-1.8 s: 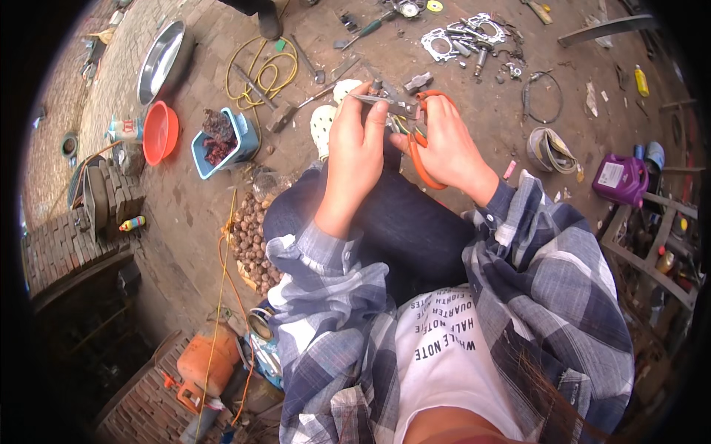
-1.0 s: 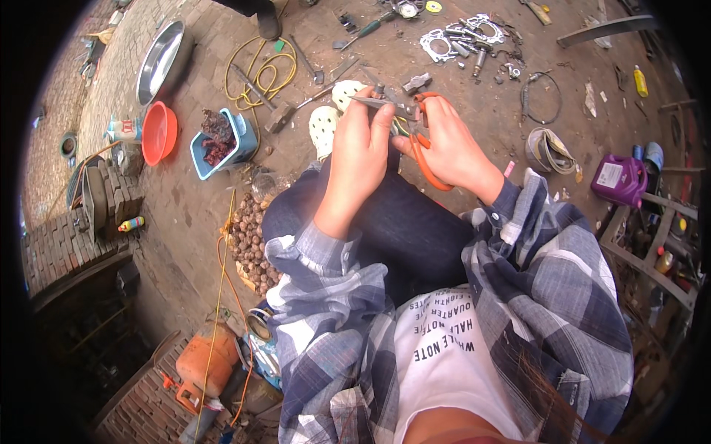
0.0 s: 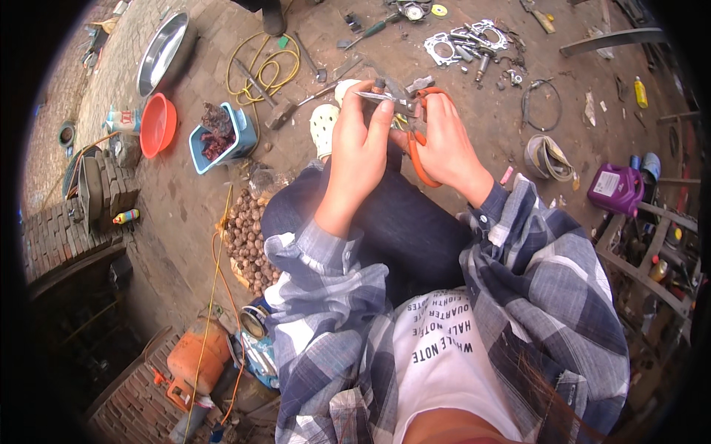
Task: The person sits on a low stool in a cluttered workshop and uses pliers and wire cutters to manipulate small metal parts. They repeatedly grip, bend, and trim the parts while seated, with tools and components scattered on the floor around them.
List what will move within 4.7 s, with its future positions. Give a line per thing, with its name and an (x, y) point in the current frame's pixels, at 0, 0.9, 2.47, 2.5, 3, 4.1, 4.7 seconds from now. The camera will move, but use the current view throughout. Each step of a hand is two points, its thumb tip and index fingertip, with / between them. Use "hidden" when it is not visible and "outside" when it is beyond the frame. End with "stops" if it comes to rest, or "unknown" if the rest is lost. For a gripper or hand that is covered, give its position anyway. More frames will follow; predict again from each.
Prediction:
orange-handled scissors: (413, 122) (399, 125) (412, 118) (412, 118) (414, 121) (419, 125) (419, 127)
right hand: (393, 137)/(421, 103) (382, 134)/(410, 104) (398, 135)/(422, 95) (398, 134)/(422, 95) (399, 136)/(422, 98) (395, 137)/(420, 118) (402, 144)/(426, 104)

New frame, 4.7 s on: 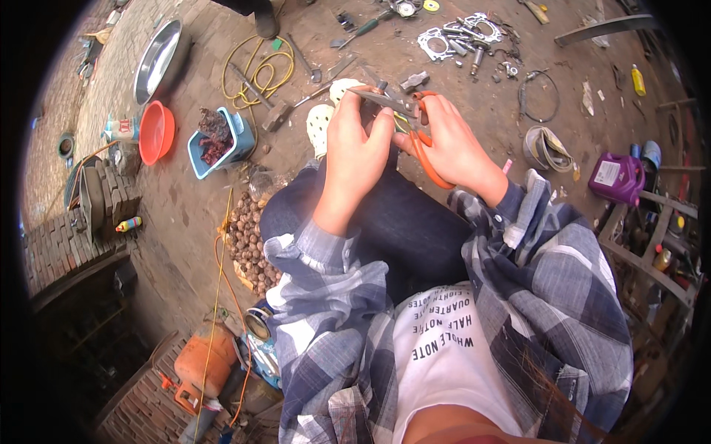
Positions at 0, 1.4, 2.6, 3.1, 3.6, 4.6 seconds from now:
orange-handled scissors: (413, 123) (406, 124) (405, 127) (439, 131) (446, 171) hidden
small cylindrical metal part: (379, 91) (379, 92) (377, 91) (353, 93) (290, 113) (311, 82)
left hand: (384, 110)/(375, 94) (393, 107)/(375, 94) (389, 101)/(372, 87) (354, 101)/(358, 87) (290, 124)/(283, 107) (316, 87)/(305, 78)
right hand: (397, 142)/(419, 100) (389, 140)/(415, 102) (387, 140)/(412, 103) (427, 138)/(441, 140) (439, 178)/(451, 175) (312, 70)/(329, 87)

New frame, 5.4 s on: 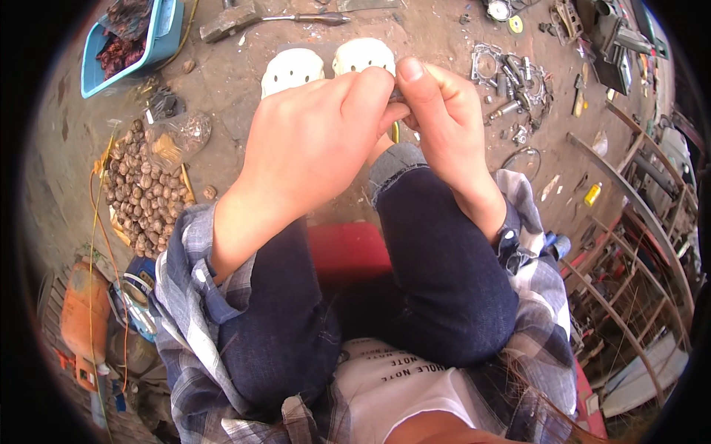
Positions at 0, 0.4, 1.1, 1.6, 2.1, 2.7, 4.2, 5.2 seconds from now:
small cylindrical metal part: (397, 93) (353, 67) (318, 53) (371, 60) (345, 47) (334, 58) (317, 165) (288, 85)
green and yellow pliers: (396, 129) (396, 129) (396, 111) (432, 106) (384, 96) (361, 92) (366, 164) (330, 99)
left hand: (401, 114)/(371, 105) (343, 77)/(335, 81) (309, 62)/(318, 79) (359, 67)/(367, 82) (348, 58)/(342, 52) (353, 56)/(341, 59) (326, 190)/(336, 179) (297, 89)/(306, 86)
right hand: (406, 62)/(390, 112) (474, 56)/(420, 80) (386, 133)/(395, 128) (432, 145)/(423, 133) (404, 151)/(412, 142) (396, 140)/(390, 126) (406, 191)/(379, 139) (361, 141)/(358, 97)

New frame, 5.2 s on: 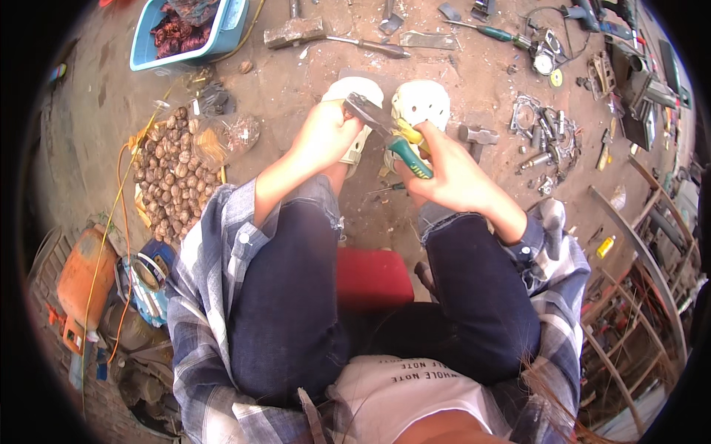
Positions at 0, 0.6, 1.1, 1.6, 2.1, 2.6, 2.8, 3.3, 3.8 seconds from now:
small cylindrical metal part: (350, 110) (362, 108) (378, 143) (371, 109) (374, 161) (369, 122) (383, 163) (363, 96) (380, 123)
green and yellow pliers: (396, 135) (407, 141) (425, 170) (412, 140) (426, 180) (415, 152) (433, 178) (396, 131) (432, 156)
left hand: (358, 116)/(366, 114) (375, 121)/(362, 112) (392, 168)/(386, 182) (385, 120)/(375, 110) (378, 195)/(374, 204) (386, 130)/(377, 124) (394, 191)/(378, 205) (375, 115)/(368, 93) (392, 142)/(398, 133)
right hand: (414, 178)/(415, 135) (421, 189)/(425, 146) (446, 206)/(434, 156) (428, 189)/(433, 142) (444, 212)/(433, 161) (431, 197)/(430, 152) (452, 210)/(437, 158) (406, 181)/(420, 139) (443, 201)/(451, 146)

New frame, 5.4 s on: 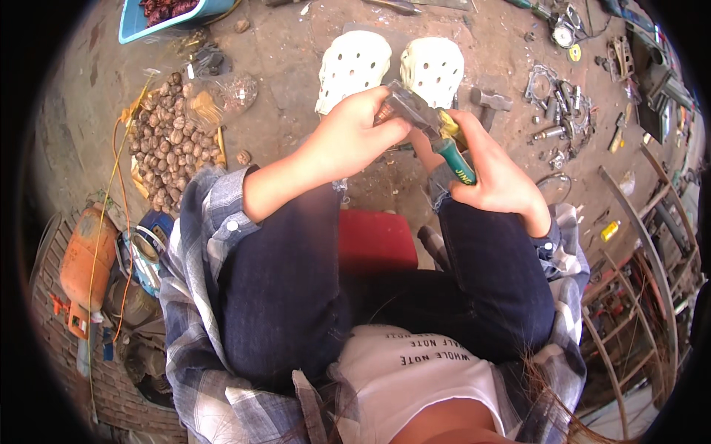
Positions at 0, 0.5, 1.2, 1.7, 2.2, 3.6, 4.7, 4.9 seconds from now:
small cylindrical metal part: (386, 105) (386, 99) (374, 64) (364, 147) (369, 74) (374, 79) outside outside
green and yellow pliers: (438, 130) (432, 131) (416, 101) (421, 164) (416, 113) (422, 116) (531, 342) (522, 348)
left hand: (406, 123)/(409, 113) (409, 117)/(407, 115) (387, 77)/(379, 66) (383, 172)/(354, 176) (376, 89)/(361, 78) (389, 103)/(379, 70) outside/(501, 417) outside/(491, 413)
right hand: (455, 178)/(447, 113) (443, 182)/(430, 109) (426, 158)/(435, 102) (440, 193)/(425, 136) (426, 168)/(424, 105) (433, 161)/(431, 106) (494, 352)/(525, 337) (496, 358)/(500, 343)

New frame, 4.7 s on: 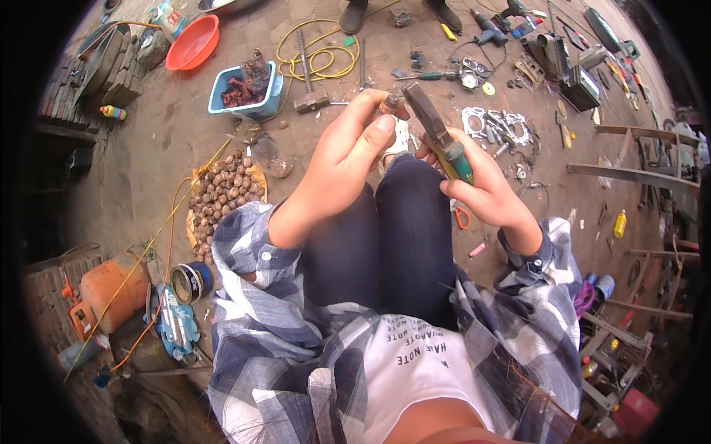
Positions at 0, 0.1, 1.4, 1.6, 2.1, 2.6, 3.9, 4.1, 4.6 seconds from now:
small cylindrical metal part: (390, 103) (394, 121) (439, 151) (439, 154) (437, 163) (445, 167) (454, 171) (451, 185) (459, 214)
green and yellow pliers: (443, 143) (453, 161) (485, 198) (473, 201) (462, 198) (462, 211) (469, 217) (467, 228) (473, 249)
left hand: (389, 119)/(401, 115) (389, 130)/(411, 135) (437, 161)/(441, 151) (439, 161)/(438, 148) (441, 171)/(434, 147) (445, 195)/(449, 161) (468, 196)/(444, 167) (466, 205)/(446, 194) (478, 235)/(457, 240)
right hand: (448, 187)/(431, 136) (458, 199)/(435, 165) (480, 218)/(473, 223) (464, 241)/(461, 240) (454, 244)/(454, 237) (455, 246)/(460, 235) (461, 260)/(464, 252) (464, 268)/(466, 262) (480, 284)/(481, 281)

